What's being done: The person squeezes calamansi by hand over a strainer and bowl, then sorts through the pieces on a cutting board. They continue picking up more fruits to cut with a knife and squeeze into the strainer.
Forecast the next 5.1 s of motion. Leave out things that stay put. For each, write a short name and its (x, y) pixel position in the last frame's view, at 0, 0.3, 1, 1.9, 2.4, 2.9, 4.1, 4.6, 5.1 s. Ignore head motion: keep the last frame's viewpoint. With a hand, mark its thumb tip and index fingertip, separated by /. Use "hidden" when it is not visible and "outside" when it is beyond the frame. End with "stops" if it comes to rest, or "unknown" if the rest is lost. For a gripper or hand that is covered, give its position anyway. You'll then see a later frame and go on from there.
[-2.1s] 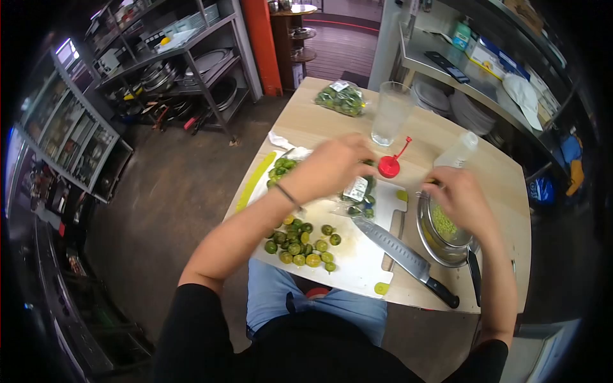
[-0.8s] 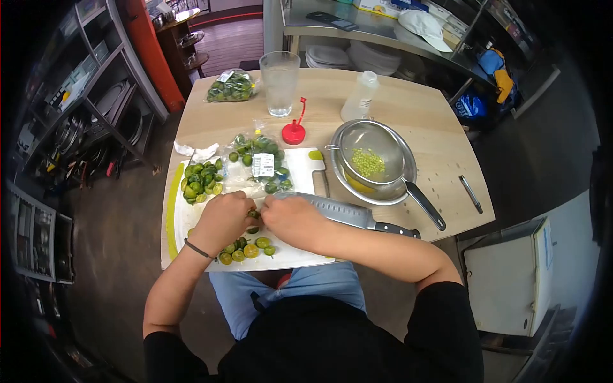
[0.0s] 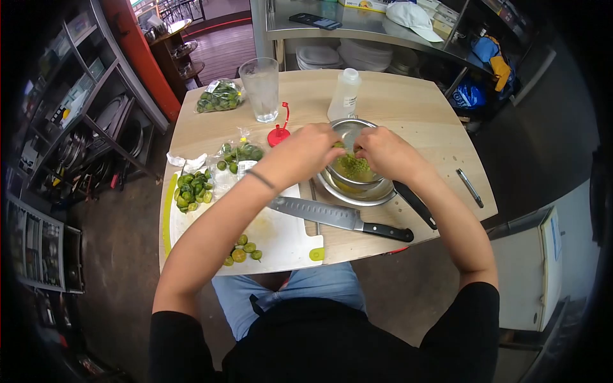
cut green calamansi: (339, 146) (356, 147) (367, 134) (241, 160) (185, 177) (186, 189) hidden hidden hidden
cut green calamansi: (357, 149) (367, 145) (374, 134) (371, 143) (205, 175) hidden hidden hidden hidden
cut green calamansi: (256, 255) (256, 255) (256, 255) (256, 255) (256, 255) (256, 255) (274, 223) (271, 222) (281, 228)
left hand: (340, 151)/(337, 142) (352, 147)/(347, 143) (354, 137)/(358, 132) (343, 144)/(340, 139) (187, 180)/(185, 169) (183, 193)/(184, 186) (243, 232)/(243, 224) (244, 231)/(248, 219) (241, 225)/(248, 213)
right hand: (360, 152)/(361, 147) (371, 145)/(373, 144) (374, 137)/(378, 135) (373, 144)/(375, 138) (208, 181)/(208, 172) (250, 252)/(244, 235) (272, 226)/(275, 220) (270, 223)/(273, 219) (281, 228)/(283, 224)

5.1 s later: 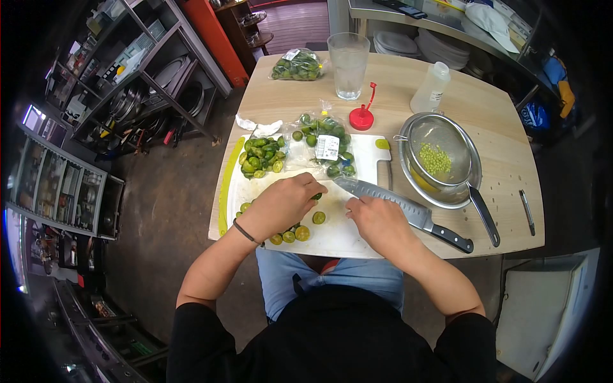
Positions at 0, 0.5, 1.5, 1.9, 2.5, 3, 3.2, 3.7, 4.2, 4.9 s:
cut green calamansi: (350, 213) (358, 220) (451, 146) (453, 142) (463, 135) (475, 123) (468, 133) (378, 144) hidden hidden
cut green calamansi: (317, 195) (319, 191) (444, 146) (447, 142) (457, 133) (465, 119) (458, 128) (314, 118) (248, 154) (252, 139)
cut yellow-green calamansi: (319, 217) (319, 217) (319, 217) (319, 217) (319, 217) (319, 217) (319, 217) (319, 217) (319, 217) (331, 209)
left hand: (312, 202)/(322, 191) (317, 199)/(326, 186) (439, 145)/(439, 143) (438, 136)/(442, 137) (446, 129)/(454, 128) (456, 118)/(463, 113) (455, 130)/(453, 125) (318, 122)/(319, 111) (248, 155)/(248, 147) (260, 136)/(261, 135)
right hand: (353, 213)/(356, 209) (364, 223)/(367, 218) (457, 151)/(458, 148) (458, 147)/(460, 144) (468, 138)/(468, 137) (478, 127)/(478, 123) (471, 135)/(472, 133) (381, 148)/(383, 142) (286, 160)/(287, 153) (331, 215)/(326, 201)

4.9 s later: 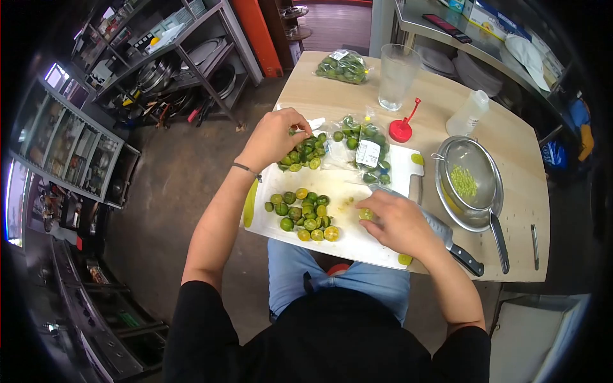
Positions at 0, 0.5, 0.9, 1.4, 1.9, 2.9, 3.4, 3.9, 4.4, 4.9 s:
cut yellow-green calamansi: (365, 214) (380, 221) (375, 215) (439, 196) (501, 164) (492, 158) (476, 165) (497, 149) (467, 168) (307, 136)
cut dark green calamansi: hidden hidden (290, 196) (306, 166) (451, 186) (494, 152) (389, 206) (364, 217) (356, 218) (324, 223)
left hand: (304, 130)/(306, 129) (300, 133)/(300, 128) (288, 198)/(290, 182) (309, 175)/(314, 161) (449, 194)/(457, 180) (493, 159)/(502, 145) (392, 215)/(397, 199) (368, 224)/(373, 209) (357, 226)/(365, 209) (330, 232)/(328, 211)
right hand: (365, 220)/(361, 206) (380, 227)/(378, 213) (372, 222)/(375, 208) (430, 204)/(425, 187) (499, 163)/(495, 156) (489, 161)/(485, 155) (476, 162)/(476, 160) (498, 145)/(496, 141) (468, 159)/(470, 157) (309, 137)/(311, 129)

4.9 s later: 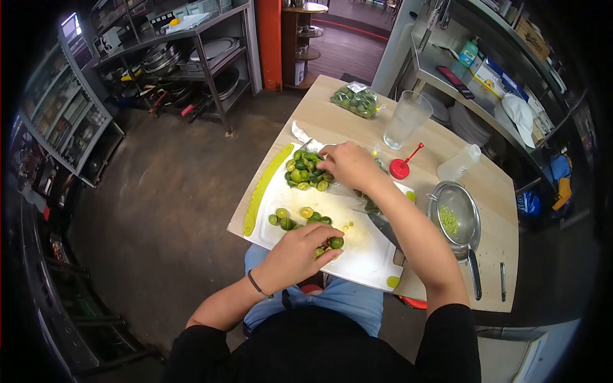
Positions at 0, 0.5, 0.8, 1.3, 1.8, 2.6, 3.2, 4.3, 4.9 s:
cut dark green calamansi: (336, 242) (437, 183) (481, 199) (465, 214) (481, 205) (477, 206) (453, 204) (297, 162) hidden
left hand: (340, 251)/(342, 231) (439, 179)/(432, 172) (479, 208)/(481, 194) (452, 211)/(454, 208) (468, 205)/(473, 201) (464, 201)/(473, 200) (447, 207)/(450, 201) (296, 157)/(300, 152) (319, 224)/(319, 212)
right hand: (325, 160)/(326, 153) (436, 193)/(438, 168) (482, 206)/(485, 191) (471, 220)/(468, 216) (486, 208)/(484, 201) (477, 212)/(479, 209) (469, 209)/(471, 204) (336, 170)/(332, 165) (335, 257)/(339, 241)

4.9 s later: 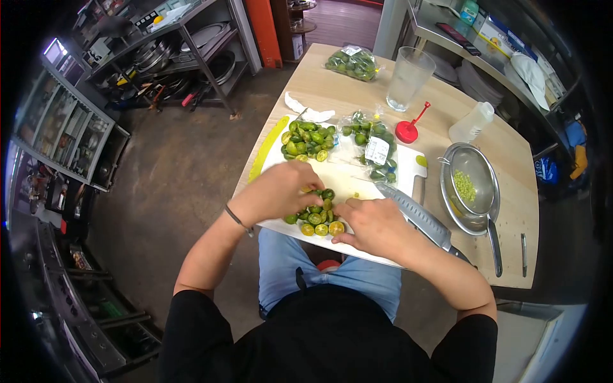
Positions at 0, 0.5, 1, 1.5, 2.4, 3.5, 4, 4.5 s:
cut yellow-green calamansi: (336, 228) (353, 216) (359, 213) (464, 191) (490, 174) (497, 168) (504, 168) (498, 170)
cut green calamansi: hidden (332, 215) (371, 191) (463, 175) (483, 171) (494, 163) (488, 161) (473, 173)
left hand: (318, 198)/(318, 185) (329, 224)/(333, 209) (371, 201)/(377, 181) (459, 181)/(469, 167) (473, 169)/(478, 168) (481, 160)/(489, 160) (482, 165)/(486, 160) (471, 173)/(472, 167)
right hand: (339, 233)/(343, 215) (364, 222)/(366, 209) (360, 219)/(364, 203) (463, 201)/(466, 184) (495, 181)/(494, 178) (497, 172)/(496, 167) (505, 169)/(505, 164) (496, 169)/(497, 168)

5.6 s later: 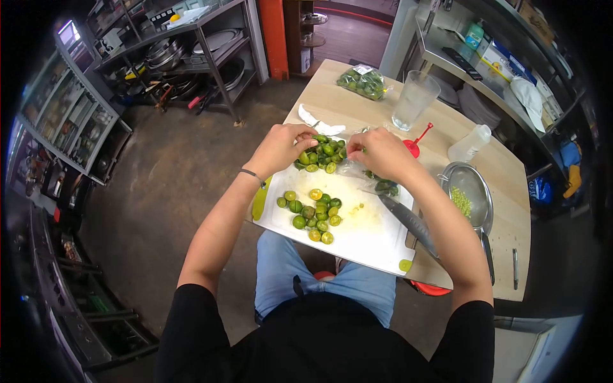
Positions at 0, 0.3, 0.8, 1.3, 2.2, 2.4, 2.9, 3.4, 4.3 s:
cut green calamansi: (290, 195) (290, 195) (290, 195) (307, 184) (418, 161) (460, 176) (471, 193) (480, 188) (479, 188)
cut yellow-green calamansi: (315, 194) (315, 194) (312, 184) (355, 204) (449, 178) (476, 188) (476, 196) (481, 192) (487, 190)
left hand: (315, 143)/(313, 133) (311, 137)/(312, 130) (289, 190)/(284, 180) (309, 189)/(312, 179) (416, 169)/(424, 156) (460, 182)/(464, 172) (468, 192)/(468, 188) (480, 188)/(483, 185) (477, 188)/(475, 186)
right hand: (353, 154)/(353, 152) (348, 188)/(346, 182) (316, 193)/(316, 185) (361, 209)/(361, 203) (448, 188)/(449, 170) (478, 191)/(477, 185) (483, 198)/(479, 193) (483, 197)/(483, 191) (489, 191)/(489, 190)

